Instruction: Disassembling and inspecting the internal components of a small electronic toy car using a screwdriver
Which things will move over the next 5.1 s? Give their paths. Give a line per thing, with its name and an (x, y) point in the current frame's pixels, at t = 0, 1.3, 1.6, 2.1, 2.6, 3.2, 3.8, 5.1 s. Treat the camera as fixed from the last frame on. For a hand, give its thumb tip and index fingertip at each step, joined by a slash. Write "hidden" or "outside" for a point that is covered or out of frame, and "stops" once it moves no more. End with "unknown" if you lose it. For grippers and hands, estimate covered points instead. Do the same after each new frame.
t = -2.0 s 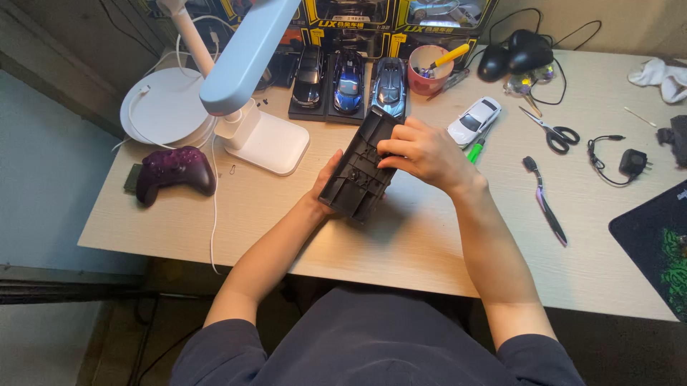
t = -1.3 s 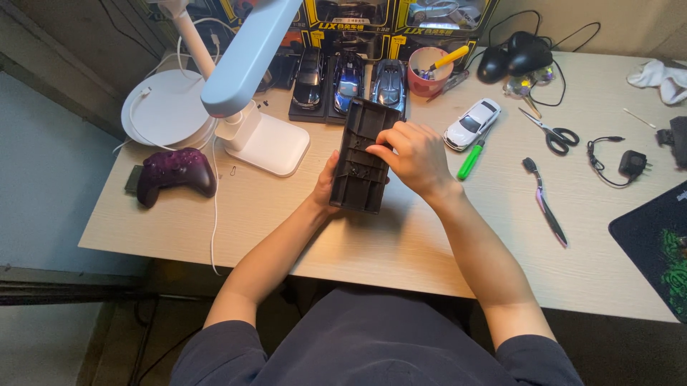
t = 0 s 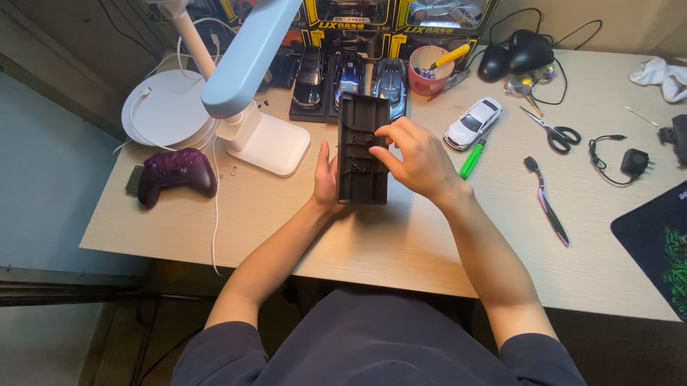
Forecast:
purple toy car on black display base: (363, 149) (374, 118) (385, 127) (383, 149) (387, 151) (371, 186) (267, 205) (260, 201)
left hand: (326, 143)/(366, 136) (323, 138)/(347, 123) (320, 146)/(348, 136) (355, 146)/(367, 153) (371, 161)/(361, 155) (369, 205)/(370, 156) (264, 223)/(270, 186) (345, 209)/(349, 177)
right hand: (373, 147)/(376, 135) (383, 175)/(401, 102) (401, 148)/(396, 114) (399, 168)/(395, 138) (402, 171)/(403, 136) (387, 207)/(368, 166) (500, 190)/(498, 147) (605, 365)/(589, 366)

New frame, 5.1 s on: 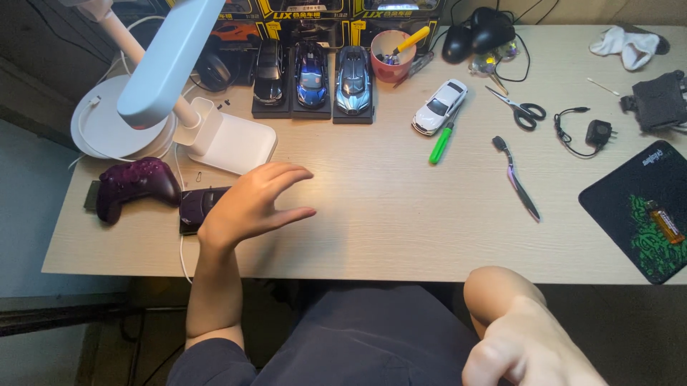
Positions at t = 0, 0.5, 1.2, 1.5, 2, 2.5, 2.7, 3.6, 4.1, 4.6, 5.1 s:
white toy car with black underside: (440, 106) (442, 107) (400, 102) (354, 145) (358, 146) stops
green-handled screwdriver: (442, 142) (442, 142) (442, 142) (442, 142) (425, 151) (397, 109) (364, 120) (348, 126) stops
left hand: (312, 210)/(312, 176) (445, 136)/(447, 101) (387, 98)/(403, 93) (339, 135)/(366, 135) (338, 133)/(370, 138) (347, 134)/(377, 141) stops
right hand: (570, 345)/(558, 346) (557, 385)/(585, 385) (495, 311)/(472, 292) (439, 156)/(428, 141) (431, 163)/(419, 154) (432, 88)/(436, 69) (399, 101)/(408, 91) (373, 109)/(380, 102) (378, 103)/(385, 101) stops

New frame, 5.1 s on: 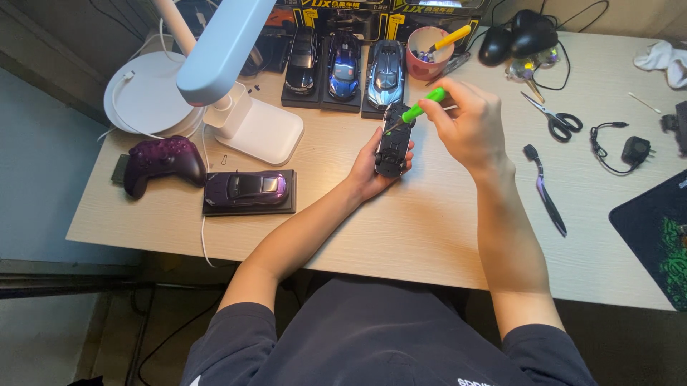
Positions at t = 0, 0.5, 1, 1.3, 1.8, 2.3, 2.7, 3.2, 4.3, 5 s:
green-handled screwdriver: (418, 109) (415, 115) (416, 121) (415, 118) (420, 122) stops
right hand: (423, 95)/(430, 94) (421, 95)/(438, 114) (418, 109)/(426, 104) (417, 105)/(424, 106) (427, 101)/(436, 99) (436, 113)/(441, 93) (428, 100)/(442, 97) (433, 117)/(443, 93) (428, 116)/(443, 92) (428, 105)/(442, 99)

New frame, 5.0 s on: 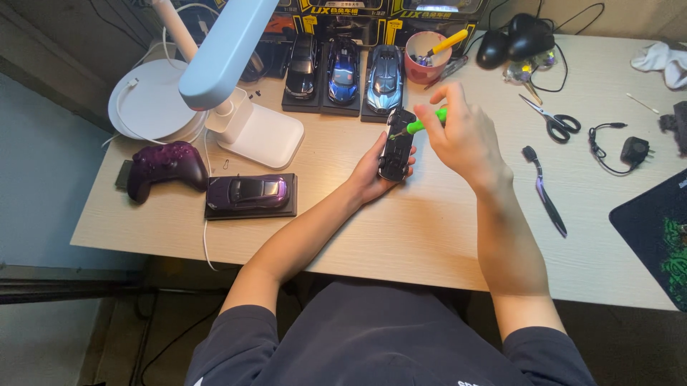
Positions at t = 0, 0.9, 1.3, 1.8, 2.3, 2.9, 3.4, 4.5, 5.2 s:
green-handled screwdriver: (419, 124) (437, 110) (412, 141) (406, 138) (451, 122) (457, 122) (483, 103) (436, 124) (430, 131)
right hand: (426, 108)/(439, 102) (425, 111)/(420, 105) (397, 137)/(399, 138) (401, 134)/(404, 139) (449, 125)/(447, 132) (455, 123)/(455, 130) (505, 64)/(505, 93) (439, 101)/(451, 120) (434, 120)/(441, 126)

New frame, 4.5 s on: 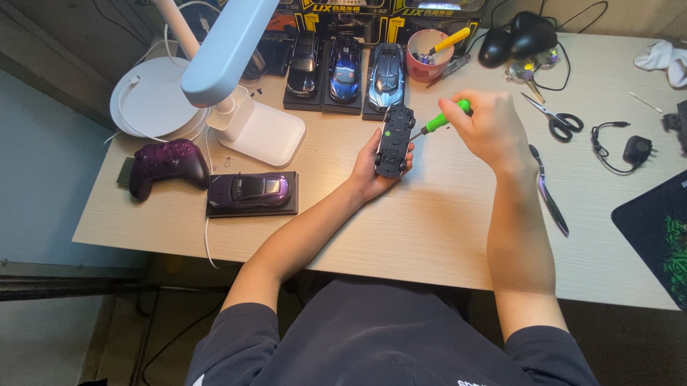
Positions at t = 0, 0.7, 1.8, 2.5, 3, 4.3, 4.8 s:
right hand: (442, 98)/(453, 117) (436, 117)/(443, 124) (445, 100)/(455, 105) (446, 122)/(454, 102) (452, 112)/(457, 104) (437, 125)/(455, 101) (438, 120)/(451, 111)

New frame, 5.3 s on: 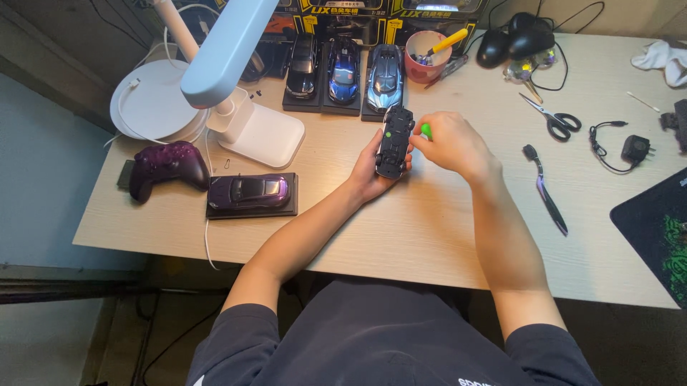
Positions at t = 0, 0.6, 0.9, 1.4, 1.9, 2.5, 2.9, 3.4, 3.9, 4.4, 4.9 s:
white toy car with black underside: (394, 143) (395, 142) (395, 142) (395, 142) (395, 142) (395, 142) (395, 141) (391, 142) (389, 140) (386, 137) (380, 133)
green-handled screwdriver: (427, 131) (419, 138) (429, 127) (467, 123) (464, 124) (463, 123) (483, 102) (450, 125) (432, 141) (428, 141) (418, 138)
left hand: (380, 129)/(407, 139) (383, 128)/(409, 138) (382, 128)/(408, 139) (382, 128)/(409, 139) (381, 128)/(409, 139) (381, 129)/(409, 139) (379, 128)/(408, 138) (376, 127)/(405, 137) (376, 129)/(401, 137) (377, 128)/(393, 131) (370, 124)/(391, 129)
right hand: (415, 136)/(417, 136) (415, 139)/(422, 149) (425, 131)/(430, 139) (464, 128)/(464, 134) (461, 129)/(461, 135) (460, 127)/(460, 133) (467, 100)/(476, 112) (448, 103)/(456, 122) (437, 141)/(435, 137) (435, 137)/(436, 134) (420, 134)/(424, 133)

